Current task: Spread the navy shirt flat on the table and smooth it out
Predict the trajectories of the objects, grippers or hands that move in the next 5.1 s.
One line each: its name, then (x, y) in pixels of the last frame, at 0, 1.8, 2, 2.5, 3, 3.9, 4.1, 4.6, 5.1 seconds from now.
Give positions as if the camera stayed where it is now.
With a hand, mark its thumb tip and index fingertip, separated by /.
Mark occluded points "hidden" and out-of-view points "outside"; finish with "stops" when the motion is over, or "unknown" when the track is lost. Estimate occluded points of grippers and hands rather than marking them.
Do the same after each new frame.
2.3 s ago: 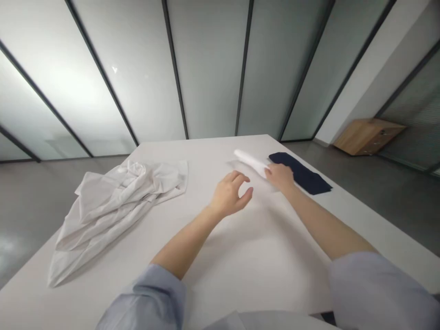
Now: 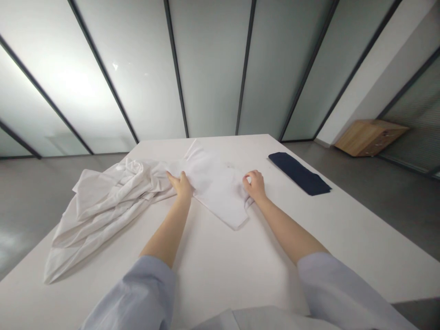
small white garment: hidden (230, 196) (229, 199) (156, 146) (148, 170) (140, 175) stops
navy shirt: (299, 173) (299, 173) (299, 173) (299, 173) (299, 173) (296, 171) (297, 171) (240, 174) (218, 178)
right hand: (245, 178)/(244, 177) (232, 181)/(229, 187) (227, 183)/(224, 192) (249, 172)/(246, 181) (248, 171)/(245, 182) (288, 176)/(295, 169) (289, 179)/(297, 175) (231, 186)/(234, 184) (234, 181)/(233, 185)

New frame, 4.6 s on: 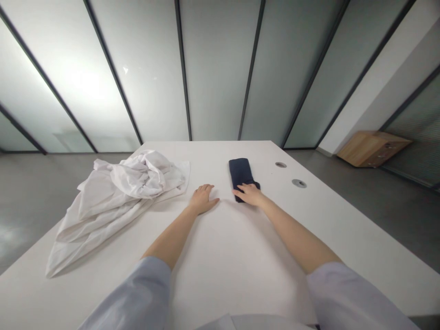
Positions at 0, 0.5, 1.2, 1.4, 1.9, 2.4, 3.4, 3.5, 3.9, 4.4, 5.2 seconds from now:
navy shirt: (243, 178) (221, 181) (215, 187) (219, 187) (223, 187) (210, 183) (221, 191) (221, 191) (219, 190) (222, 194) (234, 193)
left hand: (217, 200)/(215, 187) (213, 195)/(217, 194) (193, 181)/(185, 173) (214, 195)/(212, 188) (217, 208)/(222, 199) (182, 175)/(173, 171) (218, 203)/(211, 184) (218, 203)/(211, 183) (217, 203)/(212, 178) (212, 200)/(216, 193) (216, 199)/(217, 195)
right hand: (234, 190)/(236, 188) (236, 184)/(235, 189) (237, 186)/(235, 185) (232, 191)/(231, 187) (249, 181)/(249, 175) (225, 195)/(225, 189) (247, 183)/(246, 181) (244, 181)/(242, 179) (228, 193)/(223, 191) (232, 189)/(225, 187) (247, 181)/(247, 183)

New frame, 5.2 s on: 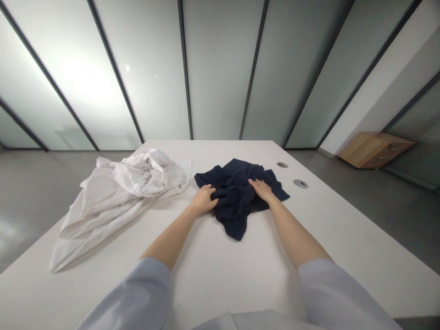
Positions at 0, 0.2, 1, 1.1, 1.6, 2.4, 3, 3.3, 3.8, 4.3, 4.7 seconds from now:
navy shirt: (236, 192) (231, 201) (220, 165) (200, 142) (150, 174) (146, 173) stops
left hand: (218, 199)/(219, 194) (224, 206)/(225, 181) (196, 167)/(197, 161) (175, 146)/(171, 142) (151, 182)/(149, 174) (213, 188)/(212, 186) (217, 199)/(208, 186) (218, 199)/(208, 186) unknown
right hand: (249, 181)/(249, 182) (228, 188)/(225, 194) (259, 176)/(254, 185) (258, 176)/(254, 185) (253, 178)/(251, 186) (250, 182)/(249, 187) (226, 199)/(233, 186) unknown

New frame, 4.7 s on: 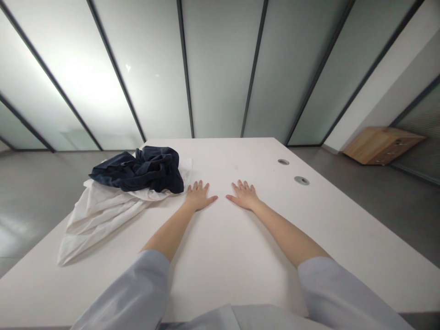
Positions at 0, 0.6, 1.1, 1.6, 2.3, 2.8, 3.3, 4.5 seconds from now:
navy shirt: (142, 171) (142, 171) (142, 171) (142, 171) (142, 171) (142, 171) (142, 171) (136, 179)

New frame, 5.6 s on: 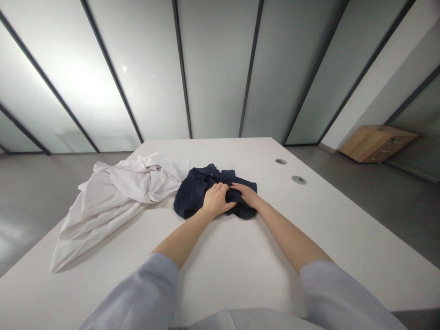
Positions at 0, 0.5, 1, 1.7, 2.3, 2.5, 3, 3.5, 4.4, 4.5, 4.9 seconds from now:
navy shirt: (212, 192) (227, 184) (220, 191) (242, 199) (230, 195) (229, 194) (229, 196) (230, 201) (231, 212) stops
left hand: (234, 201)/(227, 192) (228, 199)/(223, 193) (223, 190)/(225, 195) (210, 182)/(210, 178) (204, 190)/(202, 184) (200, 189)/(200, 181) (221, 204)/(210, 183) (224, 216)/(217, 191) (198, 179)/(197, 178) (187, 167)/(187, 168) (195, 164)/(195, 156)
right hand: (234, 193)/(228, 188) (252, 183)/(257, 180) (231, 197)/(231, 205) (245, 185)/(251, 180) (241, 189)/(241, 185) (243, 188)/(247, 182) (243, 188)/(249, 188) (241, 196)/(244, 186) (240, 193)/(239, 184) stops

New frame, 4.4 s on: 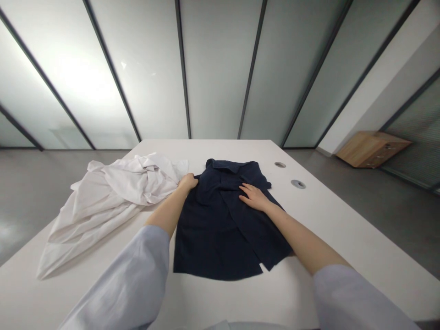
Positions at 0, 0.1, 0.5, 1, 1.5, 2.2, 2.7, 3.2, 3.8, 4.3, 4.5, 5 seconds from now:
navy shirt: (229, 215) (229, 215) (228, 216) (225, 208) (221, 202) (224, 207) (224, 214) (227, 213) (226, 216) (228, 220) (228, 219) (229, 232)
left hand: (196, 181)/(195, 180) (186, 169)/(186, 169) (195, 166)/(195, 158) (212, 185)/(205, 177) (218, 192)/(207, 182) (213, 198)/(203, 183) (213, 187)/(203, 182) (213, 194)/(203, 181) unknown
right hand: (240, 196)/(239, 187) (239, 197)/(239, 188) (238, 195)/(239, 188) (239, 186)/(243, 180) (233, 178)/(235, 176) (240, 192)/(245, 186) (247, 187)/(248, 182) (277, 165)/(275, 163) (248, 200)/(248, 191) (240, 190)/(241, 183) (238, 191)/(242, 181) (241, 194)/(242, 187)

